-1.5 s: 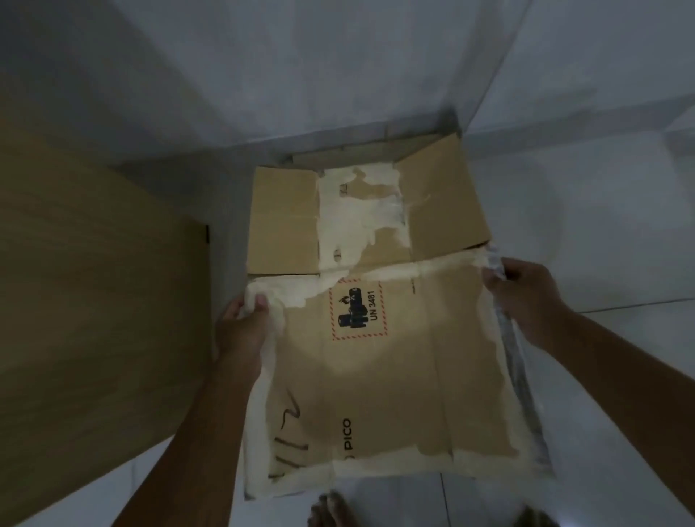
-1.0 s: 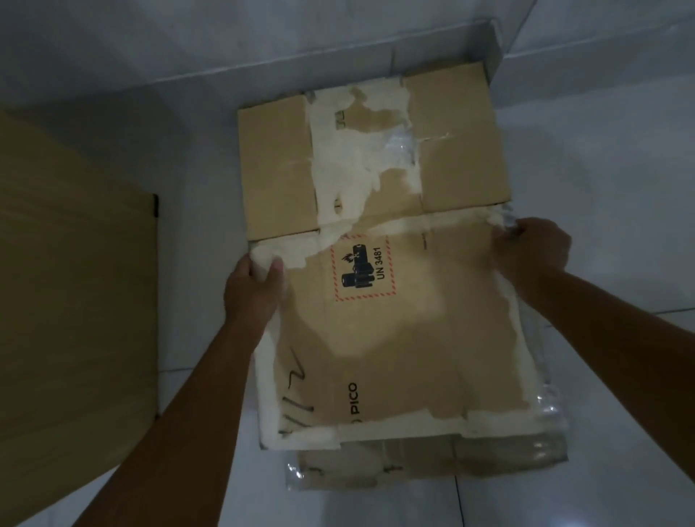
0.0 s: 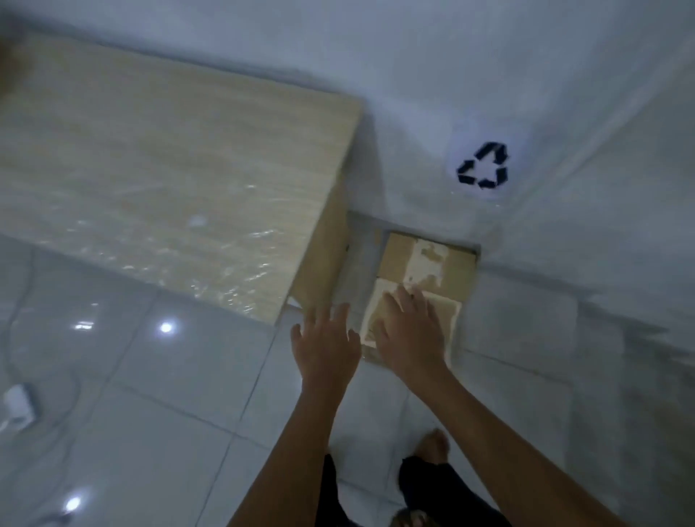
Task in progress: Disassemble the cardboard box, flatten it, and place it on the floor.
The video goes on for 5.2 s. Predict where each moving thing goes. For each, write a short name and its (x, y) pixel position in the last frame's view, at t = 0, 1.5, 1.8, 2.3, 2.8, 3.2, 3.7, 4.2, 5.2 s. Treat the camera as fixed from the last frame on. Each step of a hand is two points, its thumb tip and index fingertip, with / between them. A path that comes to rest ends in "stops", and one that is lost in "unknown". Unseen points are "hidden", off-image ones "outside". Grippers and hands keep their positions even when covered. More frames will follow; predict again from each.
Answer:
plain brown cardboard box with clear tape: hidden outside outside outside outside (23, 104) (30, 107) outside (4, 108)
left hand: (351, 335)/(344, 310) outside outside outside outside outside outside outside outside
right hand: (381, 319)/(389, 299) outside outside outside outside outside outside outside outside

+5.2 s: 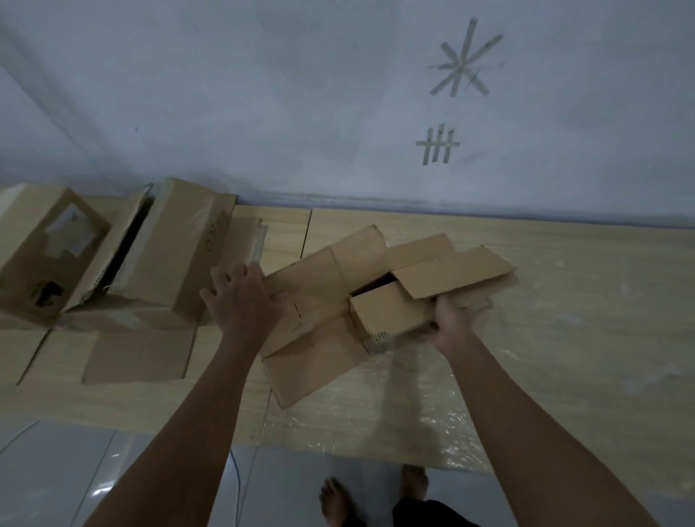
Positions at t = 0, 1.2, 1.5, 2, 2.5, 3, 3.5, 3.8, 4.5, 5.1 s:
plain brown cardboard box with clear tape: (375, 304) (365, 297) (387, 317) (392, 330) (434, 334) outside outside outside outside outside
left hand: (285, 302)/(258, 287) (374, 325)/(363, 309) (354, 317)/(333, 300) (353, 308)/(332, 297) (371, 319)/(367, 305) (662, 408)/(659, 401) outside outside outside outside
right hand: (432, 280)/(442, 302) (398, 271)/(407, 256) (438, 303)/(445, 289) (441, 321)/(449, 317) (498, 352)/(505, 345) outside outside outside outside outside

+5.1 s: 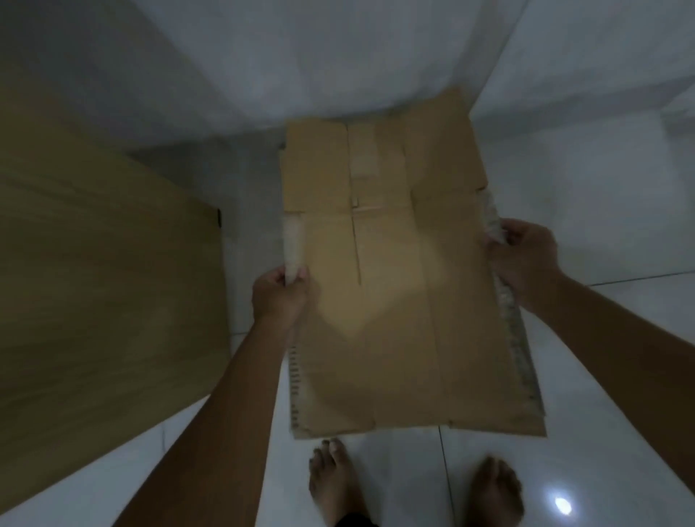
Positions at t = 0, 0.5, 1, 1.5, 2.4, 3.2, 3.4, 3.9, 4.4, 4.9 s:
plain brown cardboard box with clear tape: (396, 272) (396, 251) (387, 254) (387, 254) hidden hidden hidden hidden hidden hidden
left hand: (310, 265)/(311, 280) (330, 262)/(316, 257) (338, 408)/(309, 333) unknown
right hand: (477, 235)/(480, 227) (454, 242)/(476, 234) (529, 378)/(528, 300) unknown

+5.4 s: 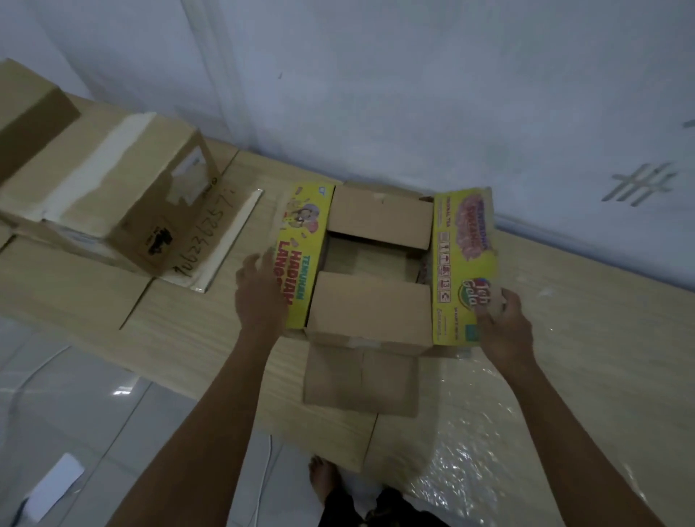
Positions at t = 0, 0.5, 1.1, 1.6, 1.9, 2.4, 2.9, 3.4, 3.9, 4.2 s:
cardboard box with yellow printed inside: (375, 272) (373, 271) (330, 255) (331, 270) (336, 272) (357, 274) (354, 273) (334, 298) (355, 313) (355, 318)
left hand: (278, 281)/(272, 255) (346, 299)/(333, 273) (258, 283)/(239, 271) (226, 273)/(200, 260) (228, 267)/(200, 258) (276, 295)/(221, 267) (327, 370)/(325, 331) (354, 365)/(352, 339) (306, 311)/(287, 292) (307, 296)/(291, 298)
right hand: (479, 309)/(496, 294) (426, 259)/(440, 240) (382, 217)/(369, 200) (448, 220)/(426, 220) (452, 234)/(458, 203) (378, 236)/(391, 247) (354, 265)/(363, 243) (378, 296)/(386, 266) (401, 320)/(415, 297) (406, 322)/(406, 306)

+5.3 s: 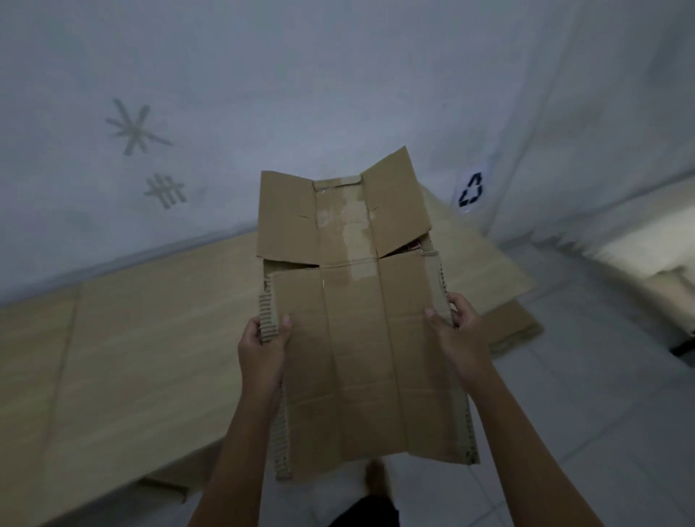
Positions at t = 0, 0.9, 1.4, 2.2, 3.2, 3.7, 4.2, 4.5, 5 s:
cardboard box with yellow printed inside: (358, 321) (551, 209) (552, 238) (484, 295) (483, 291) (483, 291) hidden hidden hidden
left hand: (288, 319)/(283, 319) (506, 201)/(498, 205) (509, 230)/(495, 234) (461, 300)/(452, 301) (536, 266)/(518, 261) (535, 298)/(508, 287) (394, 407)/(349, 406) (172, 512)/(104, 516) outside
right hand: (427, 311)/(433, 301) (587, 199)/(587, 195) (566, 218)/(564, 218) (501, 284)/(500, 285) (558, 262)/(548, 258) (549, 262)/(528, 255) (415, 340)/(378, 318) (213, 404)/(178, 377) outside

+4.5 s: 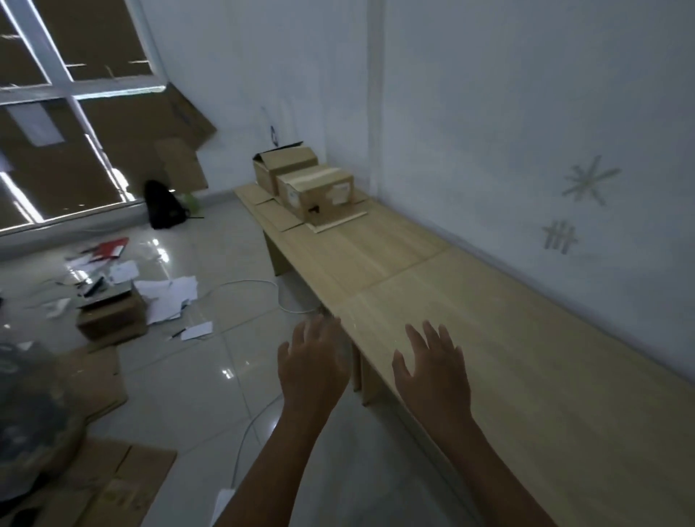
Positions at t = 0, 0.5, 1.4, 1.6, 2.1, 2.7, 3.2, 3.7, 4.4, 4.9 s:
cardboard box with white torn strip and labels: (316, 192) (316, 192) (316, 192) (320, 192) (329, 203) (341, 204) (342, 203) (349, 218) (349, 215) (342, 204)
left hand: (341, 358)/(335, 325) (278, 263)/(276, 244) (281, 175)/(284, 168) (293, 175)/(297, 169) (305, 179)/(305, 179) (306, 197)/(321, 188) (306, 185)/(315, 186) (304, 194)/(298, 196) (322, 192)/(334, 187) (308, 181)/(311, 172)
right hand: (399, 351)/(409, 323) (306, 247)/(315, 236) (303, 172)/(316, 170) (311, 177)/(326, 178) (319, 189)/(332, 191) (303, 189)/(337, 201) (335, 193)/(334, 205) (341, 215)/(343, 236) (349, 197)/(357, 184) (357, 177)/(357, 174)

